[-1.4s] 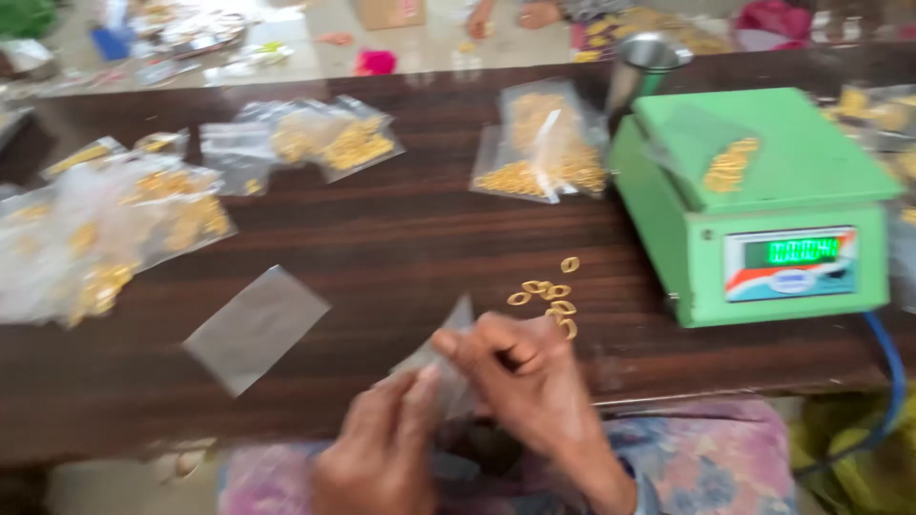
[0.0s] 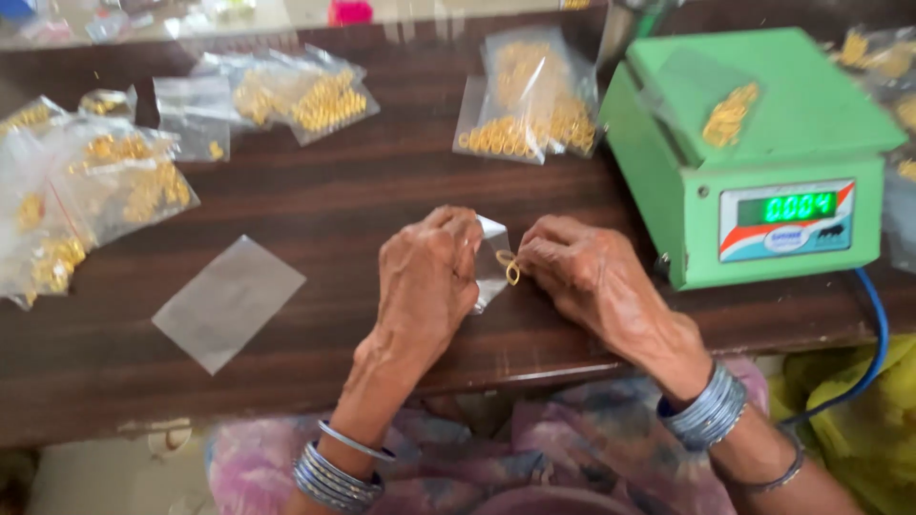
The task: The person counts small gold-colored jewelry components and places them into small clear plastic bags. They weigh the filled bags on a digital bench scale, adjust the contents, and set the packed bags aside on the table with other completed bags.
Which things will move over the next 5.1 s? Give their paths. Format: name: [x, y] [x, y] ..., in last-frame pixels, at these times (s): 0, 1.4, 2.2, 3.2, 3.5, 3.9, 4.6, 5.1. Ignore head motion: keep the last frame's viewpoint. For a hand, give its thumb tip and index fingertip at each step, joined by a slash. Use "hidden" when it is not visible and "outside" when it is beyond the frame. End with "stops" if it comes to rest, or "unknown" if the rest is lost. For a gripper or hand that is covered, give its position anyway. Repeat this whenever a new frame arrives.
small clear bag for gold oval rings: [487, 265] [497, 235] [489, 233] [506, 251] [505, 255] [508, 255] [502, 272] [472, 252]
bunch of gold oval rings: [511, 267] [549, 260] [530, 263] [534, 260] [534, 260] [534, 260] [534, 260] [462, 241]
left hand: [473, 236]/[475, 236] [465, 235]/[490, 185] [463, 221]/[475, 192] [479, 239]/[493, 207] [481, 234]/[491, 208] [485, 250]/[493, 216] [476, 247]/[487, 214] [442, 235]/[449, 207]
right hand: [537, 272]/[522, 258] [587, 300]/[569, 240] [563, 272]/[535, 251] [612, 402]/[566, 331] [627, 419]/[585, 376] [633, 381]/[604, 341] [541, 255]/[500, 219] [560, 376]/[523, 305]

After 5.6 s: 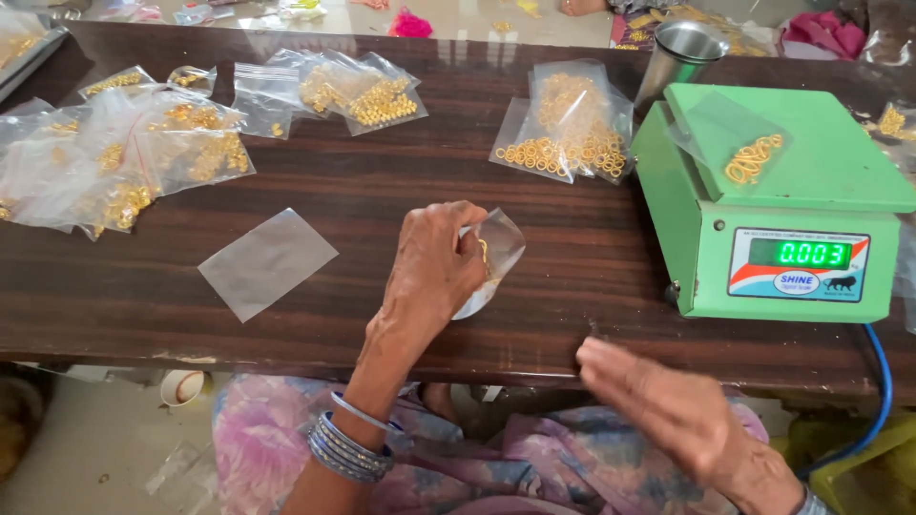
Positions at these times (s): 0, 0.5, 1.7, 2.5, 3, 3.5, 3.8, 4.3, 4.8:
small clear bag for gold oval rings: [491, 257] [535, 291] [548, 288] [577, 264] [603, 272] [779, 170] [771, 174] stops
bunch of gold oval rings: [484, 253] [528, 263] [556, 321] [581, 296] [617, 311] [719, 228] [775, 182] stops
left hand: [466, 237]/[479, 214] [513, 268]/[529, 234] [526, 240]/[541, 258] [523, 205]/[547, 219] [527, 201]/[555, 209] [509, 215]/[525, 222] [523, 207]/[529, 213] [733, 155]/[658, 165] [735, 123]/[635, 133]
right hand: [624, 405]/[590, 365] [540, 267]/[529, 234] [578, 375]/[559, 315] [644, 285]/[622, 279] [691, 269]/[676, 261] [836, 189]/[834, 174] [665, 306]/[682, 279] [617, 407]/[639, 390] [616, 435]/[639, 415]

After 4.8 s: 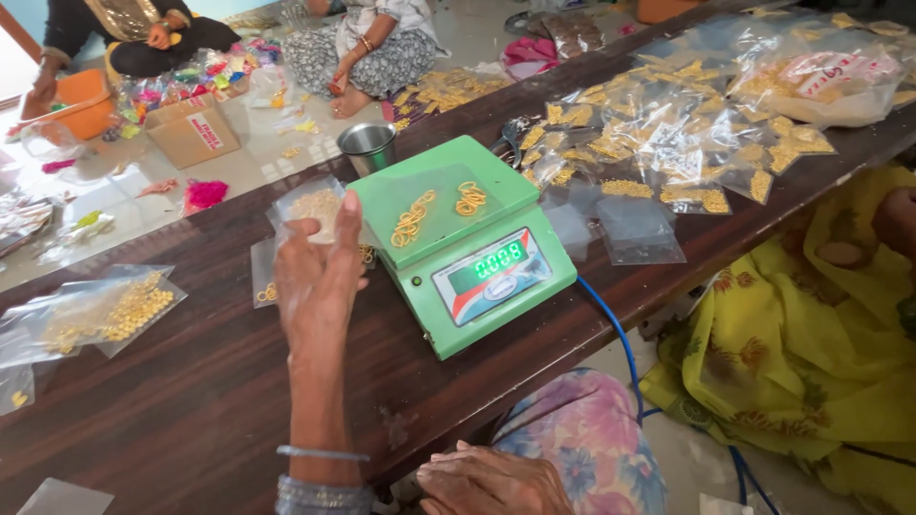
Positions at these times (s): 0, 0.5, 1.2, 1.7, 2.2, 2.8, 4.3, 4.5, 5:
small clear bag for gold oval rings: [462, 197] [462, 197] [462, 197] [462, 197] [414, 200] [360, 260] hidden hidden outside
clear packet of gold oval rings: [404, 216] [403, 217] [178, 298] [216, 335] [228, 381] [177, 423] outside outside [91, 498]
bunch of gold oval rings: [469, 199] [469, 199] [469, 199] [469, 199] [441, 226] [399, 266] hidden hidden hidden
left hand: [356, 198]/[319, 226] [353, 217]/[339, 217] [134, 290]/[106, 261] [160, 340]/[161, 319] [181, 379]/[190, 361] [135, 417]/[139, 399] outside outside [76, 476]/[65, 476]
right hand: [428, 498]/[431, 470] [481, 292]/[471, 246] [305, 458]/[299, 388] outside/[328, 493] [374, 269]/[375, 204] [326, 286]/[312, 260] [391, 321]/[374, 306] [400, 334]/[387, 321] [143, 480]/[121, 399]

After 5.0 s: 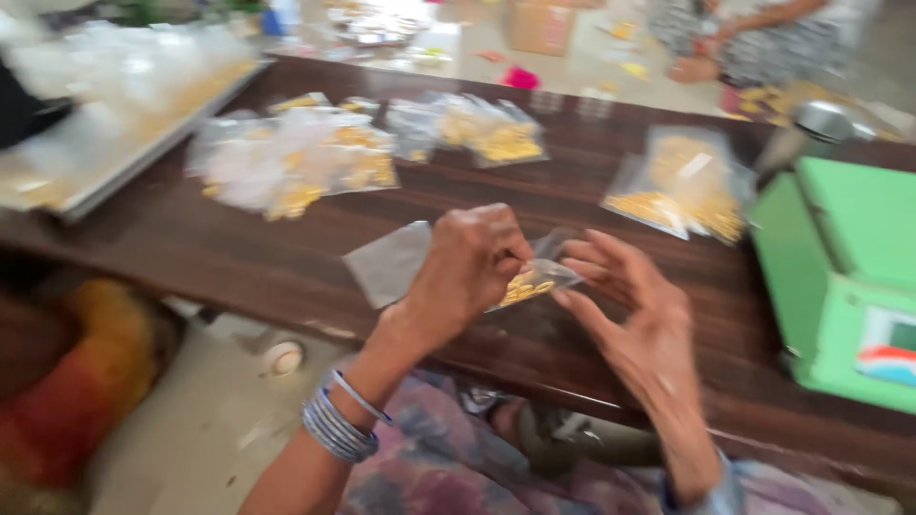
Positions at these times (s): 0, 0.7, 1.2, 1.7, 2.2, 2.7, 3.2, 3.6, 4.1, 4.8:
small clear bag for gold oval rings: [561, 250] [561, 250] [561, 250] [561, 250] [561, 250] [561, 250] [561, 250] [633, 262] [612, 257] [640, 260]
clear packet of gold oval rings: [530, 282] [553, 283] [553, 288] [552, 289] [534, 286] [540, 265] [557, 270] [571, 274] [592, 279] [558, 269]
bunch of gold oval rings: hidden hidden hidden hidden hidden [591, 279] hidden hidden hidden [627, 283]
left hand: [524, 260]/[523, 255] [559, 265]/[543, 243] [565, 280]/[533, 259] [544, 286]/[533, 281] [537, 283]/[520, 273] [511, 277]/[523, 262] [634, 320]/[601, 291] [601, 282]/[588, 287] [573, 249]/[566, 255] [561, 181]/[558, 238]
right hand: [562, 296]/[589, 234] [676, 325]/[639, 286] [607, 284]/[593, 259] [579, 287]/[576, 287] [560, 288]/[565, 280] [593, 237]/[596, 223] [665, 274]/[657, 284] [642, 270]/[642, 265] [616, 268]/[632, 258] [691, 230]/[677, 233]

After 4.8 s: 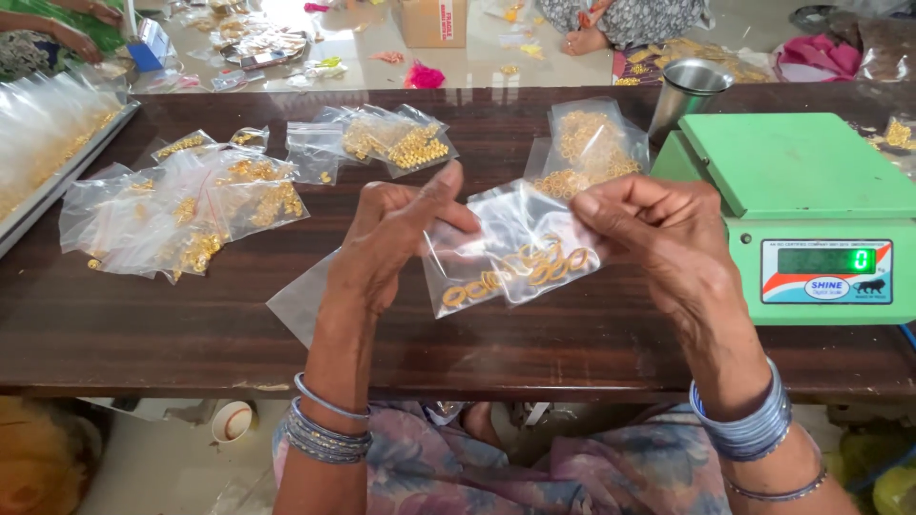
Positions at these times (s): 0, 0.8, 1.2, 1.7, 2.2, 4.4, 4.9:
small clear bag for gold oval rings: [541, 246] [489, 273] [339, 367] [31, 292] outside hidden hidden
clear packet of gold oval rings: [475, 265] [475, 267] [417, 308] [58, 291] outside hidden hidden
bunch of gold oval rings: [544, 265] [518, 270] [438, 322] [79, 293] hidden hidden hidden
left hand: [457, 177]/[470, 232] [435, 163]/[475, 217] [425, 271]/[423, 240] outside/[10, 264] outside unknown
right hand: [590, 201]/[579, 206] [538, 216]/[540, 218] [449, 269]/[463, 234] [546, 289]/[544, 292] [549, 302]/[545, 299] [583, 362]/[575, 339] [603, 372]/[596, 347]

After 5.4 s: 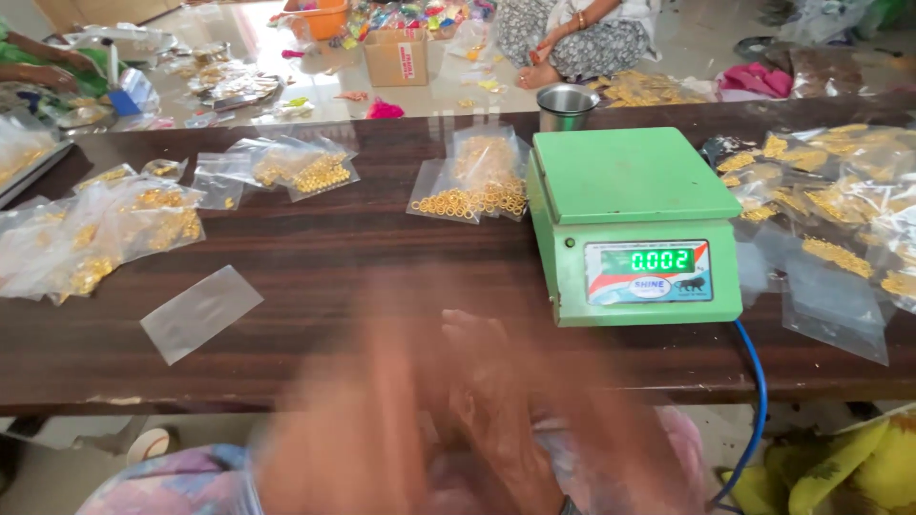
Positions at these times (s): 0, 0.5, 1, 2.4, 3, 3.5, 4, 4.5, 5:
clear packet of round gold rings: [445, 196] [445, 196] [411, 181] [400, 269] [403, 280] [448, 210] [596, 163] [572, 176] [572, 176]
left hand: [759, 252]/[744, 195] [434, 176]/[403, 179] [371, 148]/[371, 156] [350, 287]/[373, 287] [352, 269]/[370, 266] [441, 191]/[446, 193] [603, 127]/[592, 133] [499, 122]/[470, 178] [479, 118]/[457, 180]
right hand: [460, 352]/[446, 325] [452, 349]/[439, 328] [447, 337]/[455, 301] [439, 286]/[439, 269] [456, 283]/[453, 268] [456, 327]/[446, 314] [451, 342]/[442, 338] [448, 349]/[440, 339] [450, 350]/[442, 338]

